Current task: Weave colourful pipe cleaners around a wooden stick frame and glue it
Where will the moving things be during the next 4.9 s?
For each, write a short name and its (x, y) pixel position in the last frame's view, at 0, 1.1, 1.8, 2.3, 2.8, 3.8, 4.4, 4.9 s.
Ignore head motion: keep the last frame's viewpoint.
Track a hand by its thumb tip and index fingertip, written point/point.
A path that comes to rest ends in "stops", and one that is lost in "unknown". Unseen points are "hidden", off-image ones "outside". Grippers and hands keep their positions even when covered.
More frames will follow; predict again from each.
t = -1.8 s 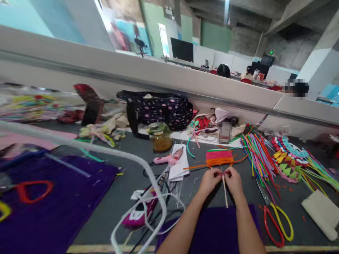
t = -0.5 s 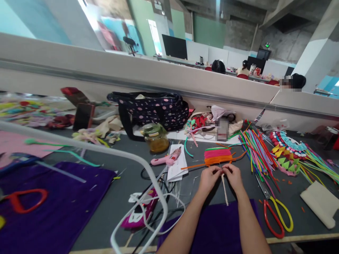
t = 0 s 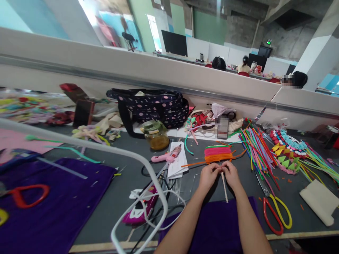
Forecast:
wooden stick frame woven with pink, orange and green pipe cleaners: (219, 160) (219, 161) (220, 160) (220, 159) (220, 159) (226, 150) (222, 151) (217, 152)
right hand: (224, 168)/(221, 169) (224, 168)/(222, 170) (225, 167)/(223, 170) (230, 164)/(228, 166) (228, 164)/(227, 166) (228, 161)/(229, 161) (227, 163)/(227, 161) (226, 163)/(225, 165)

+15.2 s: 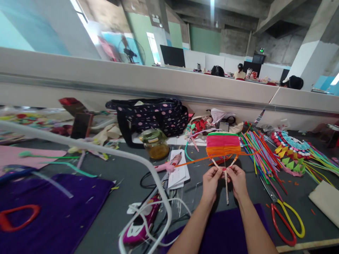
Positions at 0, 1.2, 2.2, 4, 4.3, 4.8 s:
right hand: (227, 169)/(227, 171) (228, 168)/(228, 172) (228, 168)/(226, 168) (223, 175)/(220, 174) (225, 170)/(224, 172) (227, 169)/(225, 171)

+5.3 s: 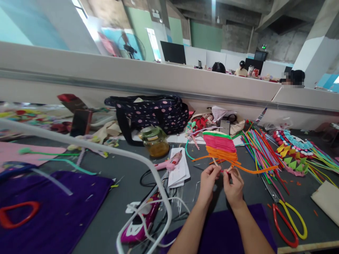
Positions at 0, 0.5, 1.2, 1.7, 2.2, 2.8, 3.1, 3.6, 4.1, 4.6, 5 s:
wooden stick frame woven with pink, orange and green pipe cleaners: (221, 155) (228, 154) (224, 156) (226, 155) (226, 156) (224, 155) (224, 155) (225, 156) (225, 156) (221, 156) (221, 154)
left hand: (221, 167)/(220, 172) (221, 168)/(221, 171) (222, 169)/(222, 170) (224, 168)/(226, 170) (225, 168)/(226, 169) (227, 171)/(226, 168) (228, 171)/(227, 168) (227, 171)/(227, 167) (226, 170)/(226, 167) (224, 170)/(223, 168) (222, 170)/(223, 165)
right hand: (226, 174)/(222, 173) (228, 170)/(226, 171) (226, 170)/(225, 173) (229, 167)/(226, 169) (231, 166)/(230, 170) (231, 166)/(229, 169) (228, 168)/(228, 172) (227, 169)/(227, 172) (228, 169)/(228, 172) (226, 170)/(226, 172) (226, 170)/(225, 170)

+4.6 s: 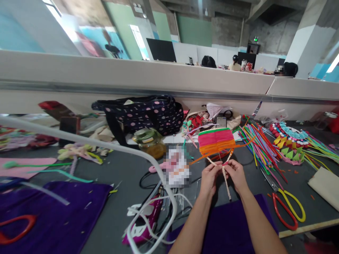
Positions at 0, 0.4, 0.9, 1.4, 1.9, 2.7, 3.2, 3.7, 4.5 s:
left hand: (223, 166)/(222, 163) (220, 166)/(222, 161) (222, 167)/(221, 161) (220, 164)/(218, 161) (216, 161)/(221, 161) (222, 164)/(223, 164) (223, 164)/(224, 165) (224, 164)/(225, 164) (221, 163)/(223, 164)

